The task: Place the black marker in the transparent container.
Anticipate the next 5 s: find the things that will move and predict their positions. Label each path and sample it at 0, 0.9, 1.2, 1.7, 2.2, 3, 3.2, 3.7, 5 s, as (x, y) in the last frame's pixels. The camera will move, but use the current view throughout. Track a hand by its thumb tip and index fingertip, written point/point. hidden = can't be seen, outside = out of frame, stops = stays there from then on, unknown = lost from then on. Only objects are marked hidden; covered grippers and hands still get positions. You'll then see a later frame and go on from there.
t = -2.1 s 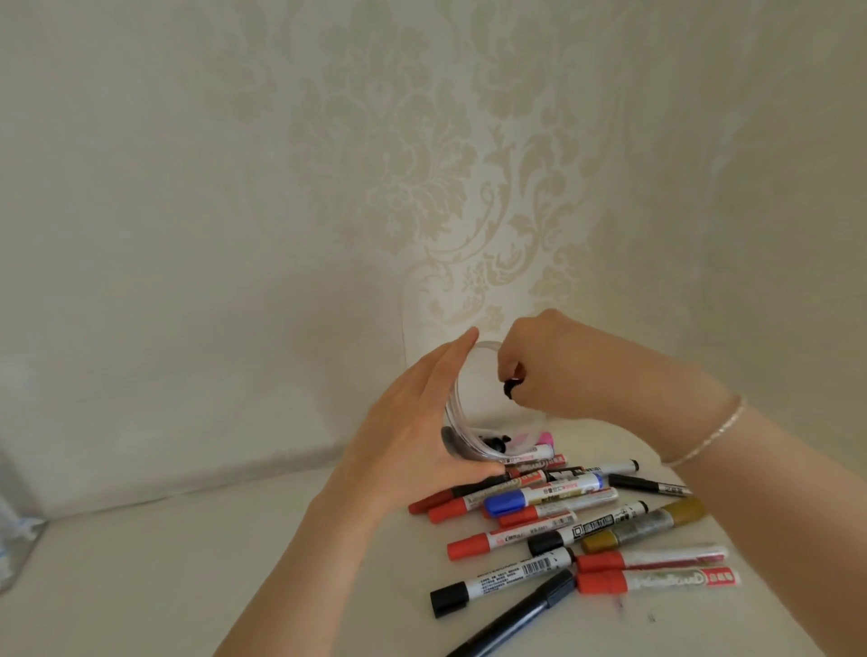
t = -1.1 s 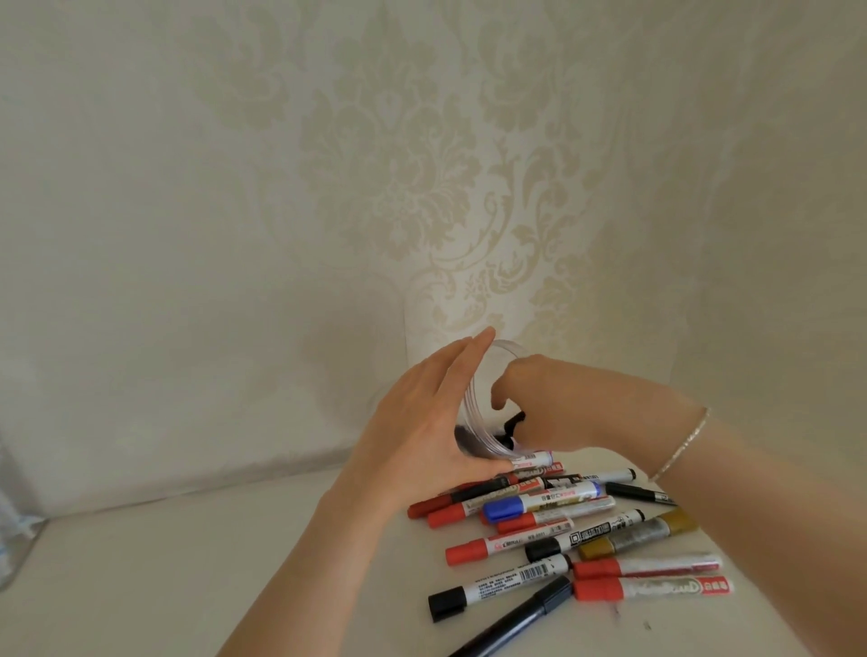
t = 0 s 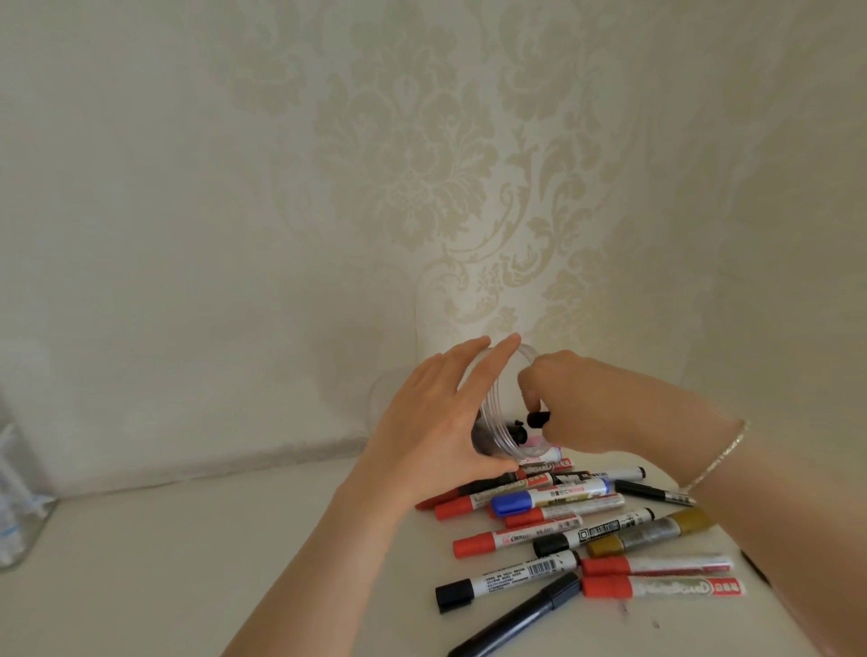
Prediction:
transparent plastic container: (499, 402) (504, 406) (505, 408) (498, 412) (500, 418) (503, 415) (502, 412) (504, 411) (508, 422)
bunch of thin black markers: (515, 431) (518, 435) (520, 435) (513, 443) (514, 450) (510, 451) (505, 446) (514, 439) (521, 450)
left hand: (531, 464)/(515, 329) (538, 469)/(526, 334) (537, 471)/(523, 337) (533, 476)/(519, 341) (541, 481)/(524, 345) (543, 481)/(526, 342) (541, 479)/(523, 339) (536, 478)/(518, 340) (539, 487)/(532, 351)
right hand: (545, 412)/(528, 402) (537, 415)/(519, 427) (529, 422)/(498, 411) (580, 438)/(562, 428) (570, 447)/(554, 434) (519, 410)/(502, 393) (505, 397)/(502, 395) (523, 400)/(502, 394) (547, 442)/(528, 449)

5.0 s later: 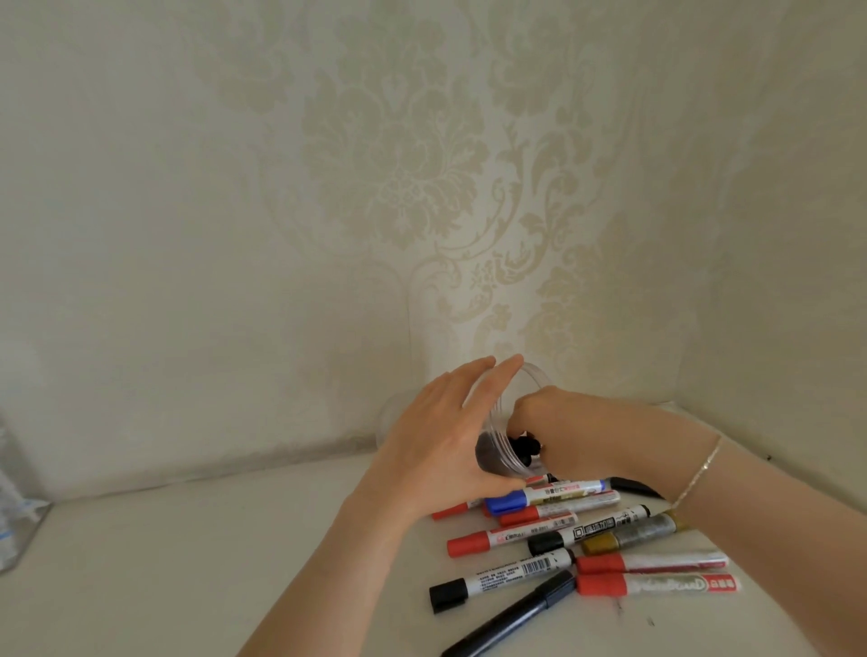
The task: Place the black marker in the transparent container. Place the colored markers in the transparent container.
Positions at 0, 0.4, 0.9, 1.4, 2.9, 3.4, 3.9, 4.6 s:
transparent plastic container: (500, 420) (507, 425) (526, 421) (527, 409) (493, 397) (495, 384) (484, 377) (511, 399)
bunch of thin black markers: (515, 448) (515, 454) (523, 451) (518, 450) (494, 430) (496, 417) (491, 409) (514, 430)
bunch of red and blue markers: (532, 509) (532, 509) (532, 509) (532, 509) (502, 539) (507, 508) (572, 435) (691, 289)
left hand: (532, 485)/(523, 349) (534, 491)/(526, 346) (547, 494)/(531, 347) (553, 489)/(523, 339) (514, 463)/(465, 334) (518, 450)/(465, 321) (513, 442)/(450, 318) (541, 462)/(480, 337)
right hand: (541, 440)/(522, 447) (535, 439)/(485, 424) (544, 425)/(489, 398) (515, 430)/(478, 453) (516, 576)/(469, 490) (501, 508)/(483, 481) (567, 455)/(557, 435) (646, 274)/(674, 257)

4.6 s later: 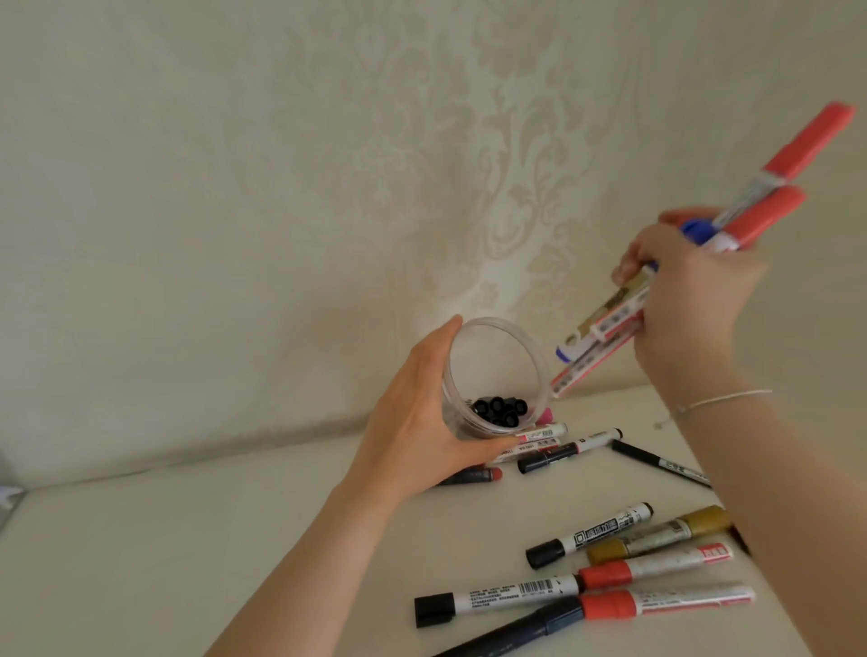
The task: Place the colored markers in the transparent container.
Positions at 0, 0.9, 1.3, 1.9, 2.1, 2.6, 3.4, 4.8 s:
transparent plastic container: (496, 378) (499, 375) (486, 368) (492, 358) (493, 357) (490, 362) (485, 369) (484, 370)
bunch of thin black markers: (499, 410) (522, 397) (509, 394) (514, 390) (514, 391) (511, 391) (500, 397) (495, 402)
bunch of red and blue markers: (684, 260) (516, 289) (511, 302) (510, 344) (501, 341) (477, 368) (466, 392) (464, 394)
left hand: (526, 443)/(464, 314) (553, 428)/(492, 293) (539, 421)/(476, 295) (536, 421)/(465, 290) (543, 423)/(471, 289) (542, 422)/(471, 288) (524, 430)/(462, 301) (518, 430)/(457, 313)
right hand: (637, 246)/(667, 226) (459, 271)/(498, 280) (460, 290)/(494, 274) (472, 293)/(526, 280) (476, 303)/(517, 291) (493, 321)/(479, 319) (485, 349)/(447, 332) (507, 354)/(478, 358)

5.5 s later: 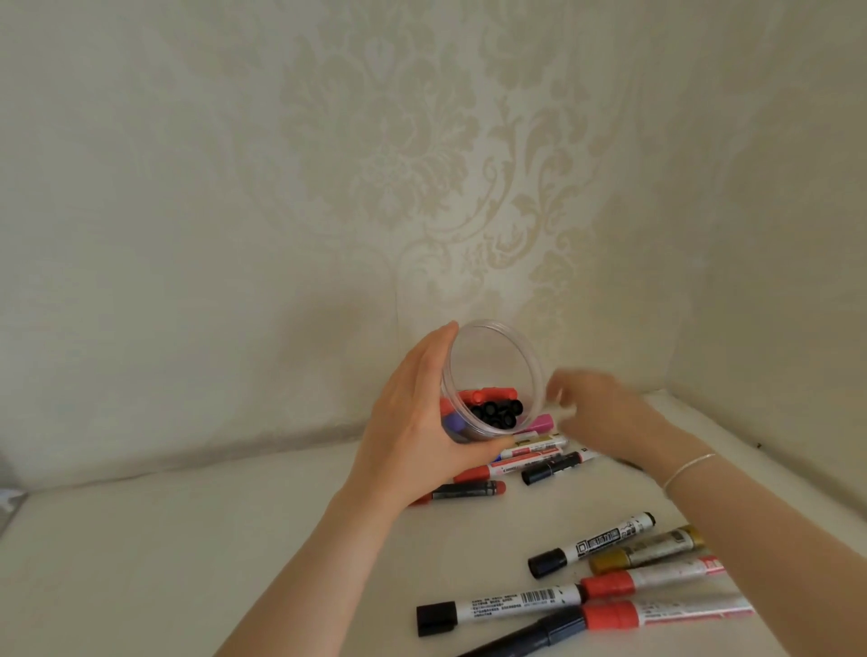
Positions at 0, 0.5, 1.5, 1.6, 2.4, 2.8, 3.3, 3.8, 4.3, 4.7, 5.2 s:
transparent plastic container: (490, 382) (491, 381) (482, 378) (481, 377) (450, 352) (439, 359) (466, 360) (470, 375) stops
bunch of thin black markers: (497, 413) (496, 413) (494, 407) (495, 407) (465, 380) (457, 386) (486, 388) (497, 398) stops
bunch of red and blue markers: (466, 405) (465, 406) (458, 404) (457, 404) (424, 381) (416, 388) (441, 393) (443, 404) (442, 406) stops
slim white marker with black cap: (564, 462) (597, 411) (479, 364) (466, 381) (410, 349) (406, 355) (439, 359) (450, 375) (448, 377) (446, 379) (456, 384)
bunch of white markers with red and blue caps: (520, 455) (520, 455) (520, 455) (520, 455) (477, 454) (498, 410) (587, 190) (499, 300) (479, 331) (482, 327) (470, 378)
pink marker: (538, 424) (538, 424) (538, 424) (538, 424) (457, 439) (470, 397) (515, 243) (453, 315) (436, 365) (427, 374) (441, 346)
left hand: (517, 441)/(458, 323) (513, 448)/(456, 325) (524, 435)/(456, 312) (519, 432)/(454, 310) (483, 409)/(406, 291) (477, 415)/(397, 299) (502, 424)/(427, 304) (509, 434)/(440, 306) (508, 435)/(438, 311) (508, 437)/(437, 310) (508, 442)/(439, 315)
right hand: (569, 411)/(549, 398) (604, 407)/(592, 402) (476, 351)/(465, 334) (469, 353)/(446, 332) (503, 463)/(471, 421) (508, 422)/(498, 409) (505, 212)/(520, 215) (446, 329)/(454, 299) (443, 366)/(450, 343) (450, 351)/(447, 321) (457, 339)/(466, 332)

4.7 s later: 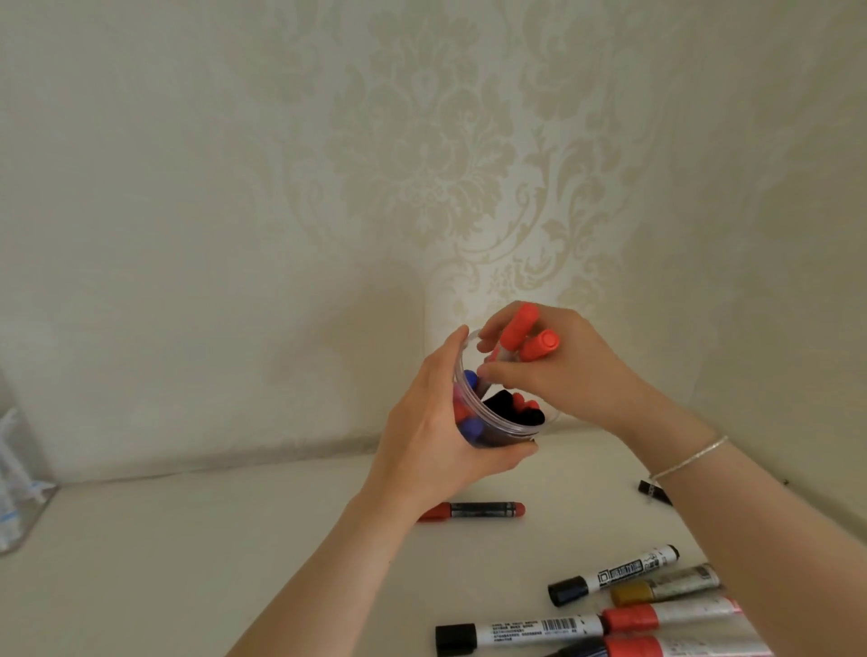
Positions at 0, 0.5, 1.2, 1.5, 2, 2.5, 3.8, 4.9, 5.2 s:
transparent plastic container: (500, 394) (497, 399) (495, 399) (504, 394) (503, 394) (504, 392) (471, 386) (442, 359) (450, 369)
bunch of thin black markers: (524, 419) (523, 424) (510, 424) (520, 422) (520, 423) (520, 416) (486, 413) (467, 377) (473, 387)
slim white marker with black cap: (497, 402) (500, 409) (491, 399) (500, 396) (502, 394) hidden (465, 385) (441, 358) (447, 367)
bunch of white markers with red and blue caps: (515, 350) (499, 399) (495, 396) (504, 398) (493, 405) hidden (471, 389) (448, 362) (456, 371)
pink marker: (461, 393) (477, 366) (503, 324) (580, 331) (514, 373) (470, 390) (425, 392) (403, 367) (409, 375)
black marker with red cap: (469, 511) (469, 511) (469, 511) (469, 511) (469, 511) (469, 511) (527, 270) (417, 366) (423, 375)
pair of white markers, blue-tipped and black-capped: (517, 445) (517, 445) (517, 445) (517, 445) (517, 445) (517, 445) (517, 445) (463, 451) (527, 390)
left hand: (536, 459)/(469, 329) (535, 465)/(471, 335) (525, 462)/(466, 342) (527, 458)/(471, 344) (533, 462)/(479, 338) (536, 452)/(474, 331) (505, 448)/(438, 334) (485, 408)/(399, 305) (490, 421)/(408, 316)
right hand: (482, 370)/(480, 341) (487, 359)/(496, 352) (548, 252)/(533, 274) (543, 235)/(529, 279) (511, 394)/(501, 380) (480, 385)/(469, 387) (516, 266)/(553, 172) (483, 453)/(470, 437) (506, 400)/(512, 390)

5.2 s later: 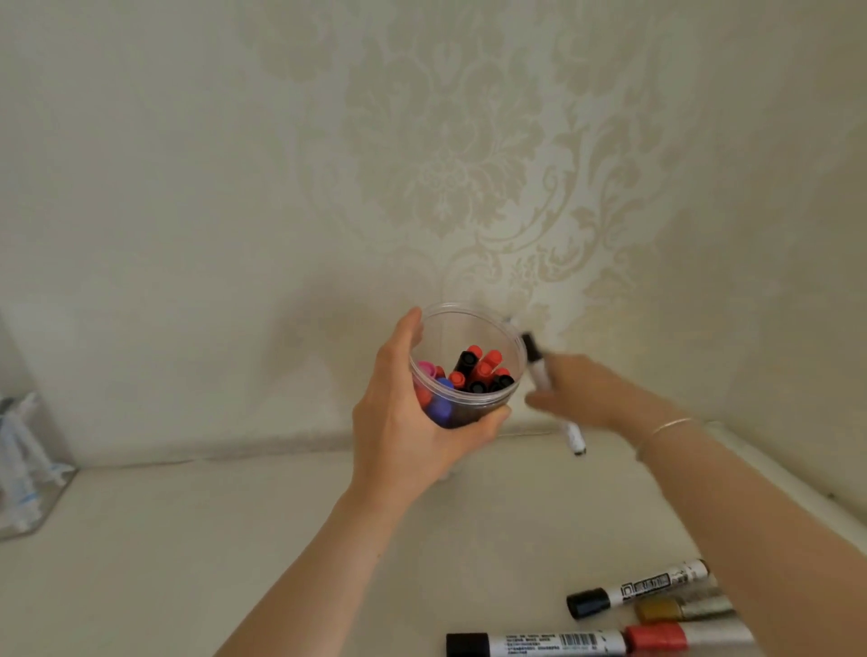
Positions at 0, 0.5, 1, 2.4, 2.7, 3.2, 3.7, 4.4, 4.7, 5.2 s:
transparent plastic container: (467, 366) (519, 387) (526, 392) (570, 409) (637, 430) (644, 466) (667, 476) (644, 466) (647, 463) (635, 462)
bunch of thin black markers: (492, 385) (538, 414) (549, 417) (592, 440) (665, 468) (674, 505) (695, 518) (671, 505) (672, 502) (660, 497)
slim white marker with black cap: (465, 363) (513, 385) (522, 386) hidden hidden hidden hidden hidden hidden hidden
bunch of white markers with red and blue caps: (474, 367) (520, 391) (529, 392) hidden hidden hidden hidden hidden hidden hidden
pink marker: (424, 371) (471, 390) (477, 390) hidden hidden (582, 465) (600, 472) (581, 463) (583, 462) (572, 456)
black marker with red cap: (439, 373) (482, 392) hidden hidden hidden hidden hidden hidden hidden hidden
pair of white markers, blue-tipped and black-capped: (549, 387) (657, 236) (546, 317) (530, 379) (590, 400) (595, 443) (615, 448) (595, 441) (596, 439) (584, 431)
pair of white markers with red caps: (691, 637) (691, 637) (691, 637) (691, 637) (691, 637) (691, 637) (665, 637) (734, 554) outside (681, 369)
left hand: (510, 422)/(424, 308) (559, 456)/(476, 324) (568, 460)/(483, 321) (611, 475)/(538, 327) (684, 507)/(598, 342) (688, 549)/(582, 387) (713, 567)/(599, 392) (693, 550)/(579, 389) (692, 549)/(590, 386) (680, 549)/(580, 375)
right hand: (526, 398)/(532, 387) (601, 250)/(583, 241) (513, 352)/(499, 351) (522, 383)/(509, 397) (565, 391)/(572, 426) (758, 527)/(699, 474) (710, 650)/(651, 563) (709, 546)/(712, 547) outside (623, 399)/(620, 372)

